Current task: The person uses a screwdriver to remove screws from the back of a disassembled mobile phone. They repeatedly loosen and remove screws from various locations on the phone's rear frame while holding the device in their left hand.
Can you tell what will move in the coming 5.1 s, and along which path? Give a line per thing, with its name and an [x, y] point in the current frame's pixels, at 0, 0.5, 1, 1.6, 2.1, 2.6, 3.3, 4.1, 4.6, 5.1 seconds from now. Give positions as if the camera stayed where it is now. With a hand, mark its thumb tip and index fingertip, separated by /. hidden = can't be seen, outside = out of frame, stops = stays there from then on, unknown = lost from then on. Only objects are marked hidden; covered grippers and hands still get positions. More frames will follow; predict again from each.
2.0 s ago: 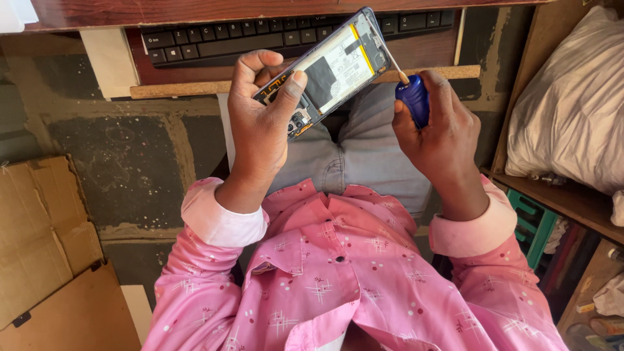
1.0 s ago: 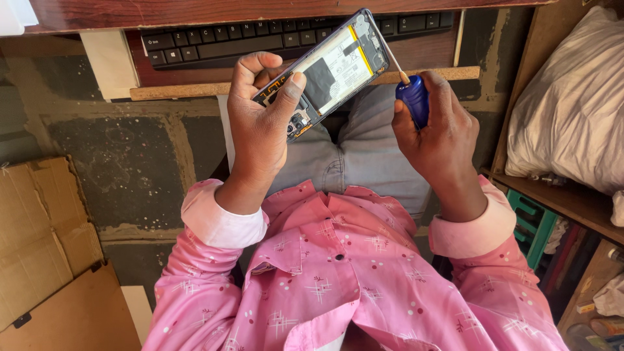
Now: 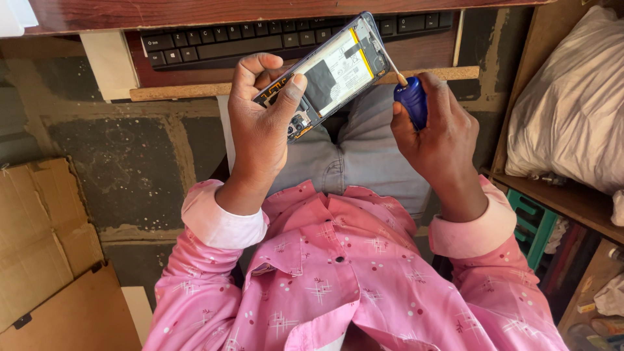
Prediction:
opened mobile phone: [328, 75] [327, 75] [327, 75] [325, 74] [326, 75] [324, 77] [325, 79] [277, 4] outside outside
blue-handled screwdriver: [410, 98] [413, 95] [415, 95] [401, 105] [401, 102] [381, 117] [377, 119] [433, 96] [426, 95] [402, 103]
left hand: [300, 81]/[281, 62] [299, 80]/[280, 64] [299, 81]/[280, 63] [298, 80]/[279, 62] [299, 81]/[281, 63] [300, 83]/[282, 65] [301, 82]/[283, 65] outside unknown
right hand: [395, 103]/[419, 74] [397, 99]/[422, 73] [400, 97]/[426, 77] [387, 112]/[409, 82] [387, 109]/[408, 79] [368, 124]/[385, 98] [364, 130]/[380, 101] [420, 109]/[439, 82] [415, 107]/[429, 80] [389, 117]/[403, 86]

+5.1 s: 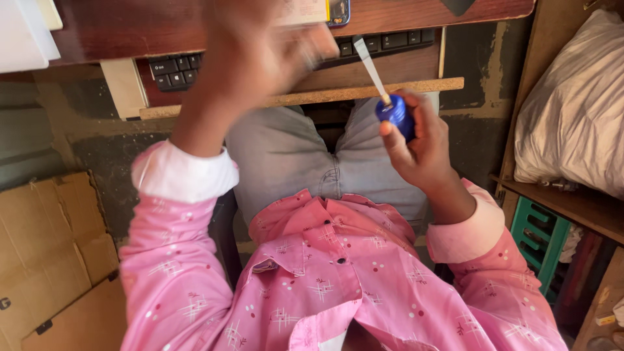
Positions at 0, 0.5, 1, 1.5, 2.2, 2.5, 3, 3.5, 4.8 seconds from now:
opened mobile phone: [314, 12] [314, 12] [314, 12] [314, 12] outside outside [347, 113] [335, 79] [361, 102]
blue-handled screwdriver: [393, 112] [374, 178] [445, 129] [413, 125] [411, 102] [423, 101] [431, 101] [408, 73] [549, 206]
left hand: [325, 69]/[319, 28] [284, 190]/[276, 184] [172, 175]/[157, 182] [203, 142]/[182, 134] [279, 28]/outside [288, 36]/outside [337, 104]/[341, 81] [282, 69]/[331, 62] [320, 78]/[351, 60]
right hand: [381, 125]/[394, 96] [376, 195]/[366, 162] [443, 137]/[436, 117] [413, 136]/[409, 117] [410, 106]/[403, 86] [421, 98]/[414, 80] [438, 84]/[415, 66] [389, 78]/[401, 42] outside/[516, 163]

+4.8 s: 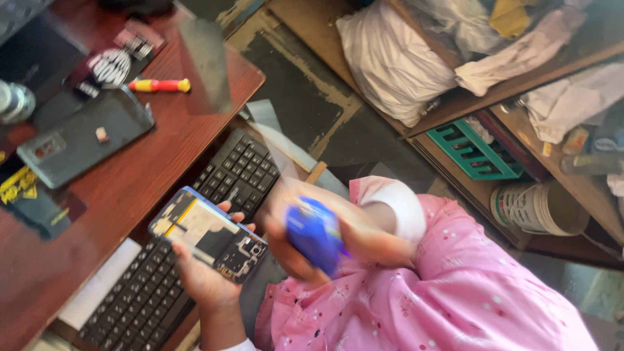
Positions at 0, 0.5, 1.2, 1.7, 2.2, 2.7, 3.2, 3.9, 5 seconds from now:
opened mobile phone: [209, 236] [198, 245] [200, 245] [196, 249] [206, 252] [205, 256] [206, 255] [205, 255] [199, 258]
blue-handled screwdriver: [313, 234] outside [242, 264] [247, 227] [256, 223] [247, 221] [247, 220] [245, 222] [244, 224]
left hand: [173, 246]/[199, 198] [163, 255]/[198, 208] [166, 254]/[212, 212] [191, 254]/[199, 221] [211, 259]/[195, 228] [201, 263]/[204, 229] [200, 262]/[207, 230] [200, 261]/[204, 229] [194, 260]/[200, 231]
right hand: [378, 227]/[282, 223] [335, 253]/[240, 209] [273, 260]/[217, 216] [247, 239]/[239, 211] [253, 234]/[242, 207] [245, 231]/[236, 205] [244, 231]/[236, 204] [242, 232]/[234, 206] [241, 233]/[233, 208]

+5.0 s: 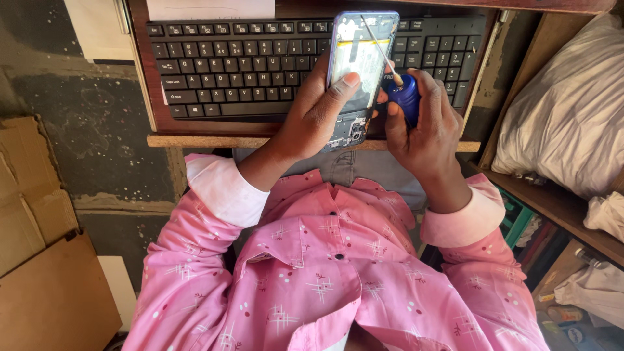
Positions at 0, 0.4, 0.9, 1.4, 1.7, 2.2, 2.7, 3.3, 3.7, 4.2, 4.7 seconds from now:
opened mobile phone: [359, 79] [360, 78] [356, 77] [352, 75] [351, 73] stops
left hand: [352, 74]/[375, 51] [352, 74]/[373, 49] [349, 72]/[371, 43] [345, 70]/[366, 41] [344, 70]/[362, 40] [344, 72]/[363, 45] [343, 71]/[362, 42] [344, 70]/[361, 36] stops

